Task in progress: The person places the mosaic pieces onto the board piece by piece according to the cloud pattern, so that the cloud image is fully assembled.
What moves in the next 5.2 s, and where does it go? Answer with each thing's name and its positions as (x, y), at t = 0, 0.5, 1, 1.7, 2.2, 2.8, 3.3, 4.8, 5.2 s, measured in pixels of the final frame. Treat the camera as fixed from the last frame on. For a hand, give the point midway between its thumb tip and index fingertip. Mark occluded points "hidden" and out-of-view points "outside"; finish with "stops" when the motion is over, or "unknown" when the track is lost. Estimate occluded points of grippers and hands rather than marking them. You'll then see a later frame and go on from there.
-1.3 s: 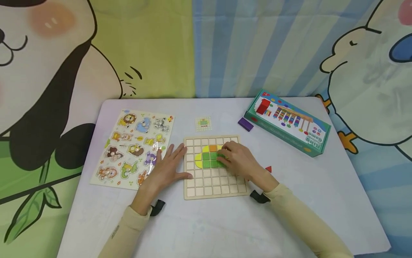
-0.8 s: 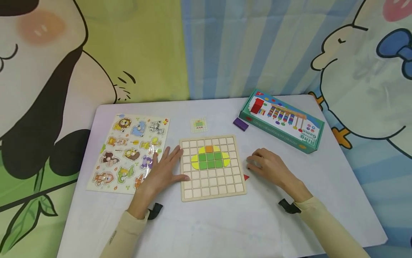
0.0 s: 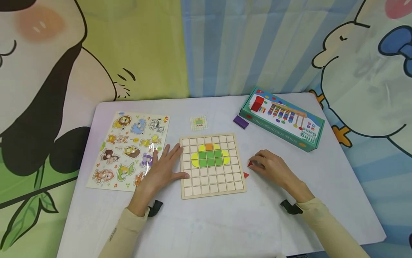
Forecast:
red triangle mosaic piece: (250, 164) (247, 161) (210, 168) (203, 172) stops
right hand: (249, 166) (245, 164) (209, 170) (201, 174) (202, 174) (229, 167) (246, 175) (246, 183) (247, 183)

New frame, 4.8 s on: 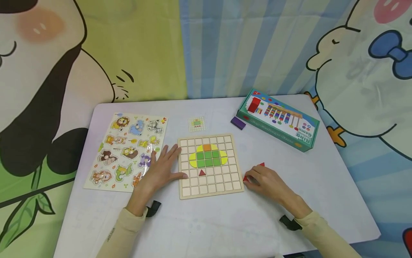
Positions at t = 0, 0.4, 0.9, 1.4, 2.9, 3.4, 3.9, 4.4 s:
red triangle mosaic piece: (245, 178) (246, 179) (241, 171) (211, 170) stops
red triangle mosaic piece: (262, 165) (262, 165) (262, 165) (262, 165) hidden (262, 165) (261, 165) (244, 162)
right hand: (244, 182) (244, 182) (239, 175) (210, 173) (243, 166) (262, 168) (262, 168) (243, 166)

